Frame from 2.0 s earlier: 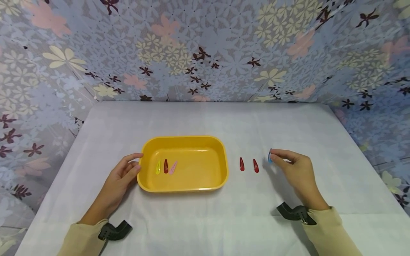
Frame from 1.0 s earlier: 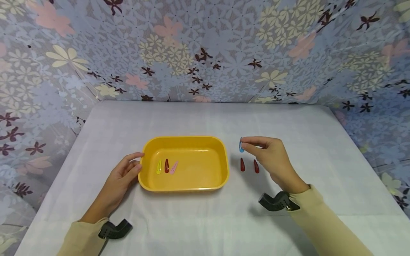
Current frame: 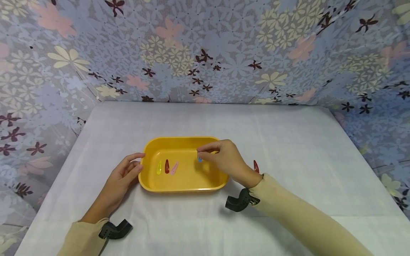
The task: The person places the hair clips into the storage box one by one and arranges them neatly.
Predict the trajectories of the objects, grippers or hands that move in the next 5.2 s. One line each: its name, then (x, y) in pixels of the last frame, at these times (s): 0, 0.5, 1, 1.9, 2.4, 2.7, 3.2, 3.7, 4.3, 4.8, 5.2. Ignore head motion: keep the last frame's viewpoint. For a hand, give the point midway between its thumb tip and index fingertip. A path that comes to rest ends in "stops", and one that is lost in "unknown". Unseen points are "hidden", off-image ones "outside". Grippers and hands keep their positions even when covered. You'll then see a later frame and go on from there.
blue hair clip: (199, 156) (189, 161) (182, 166) stops
right hand: (203, 153) (192, 159) (185, 164) (186, 163) (236, 126) (271, 144) (264, 163) (261, 165) stops

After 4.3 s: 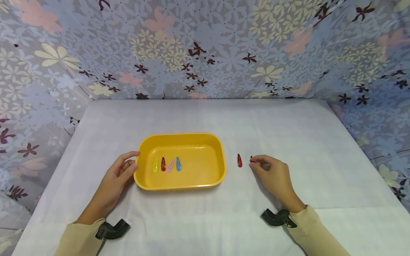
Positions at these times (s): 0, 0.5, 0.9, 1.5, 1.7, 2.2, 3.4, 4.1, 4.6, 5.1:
red hair clip: (252, 162) (253, 163) (254, 164) (254, 163) (254, 163) (257, 159) (235, 155) (208, 153) (193, 157) (186, 158)
right hand: (256, 162) (257, 162) (258, 162) (259, 161) (259, 161) (261, 157) (240, 153) (212, 153) (197, 155) (191, 156)

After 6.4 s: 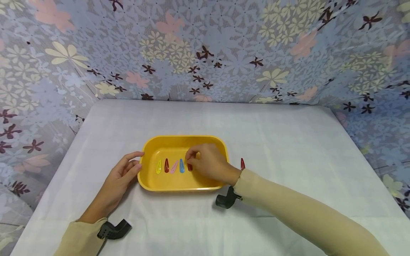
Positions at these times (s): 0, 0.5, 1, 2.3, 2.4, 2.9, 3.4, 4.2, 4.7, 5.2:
red hair clip: (243, 164) (243, 164) (243, 164) (242, 164) (242, 164) (243, 164) (247, 157) (219, 151) (205, 154) (194, 158)
right hand: (193, 160) (232, 139) (252, 158) (245, 162) (245, 162) (246, 161) (250, 154) (224, 148) (209, 153) (197, 156)

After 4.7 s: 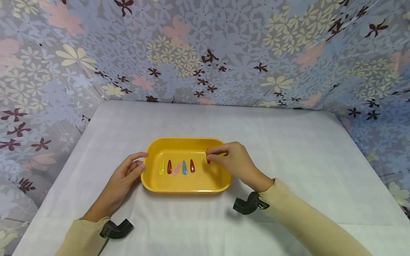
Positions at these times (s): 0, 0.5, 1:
red hair clip: (208, 156) (198, 161) (198, 165)
right hand: (212, 156) (201, 158) (200, 162)

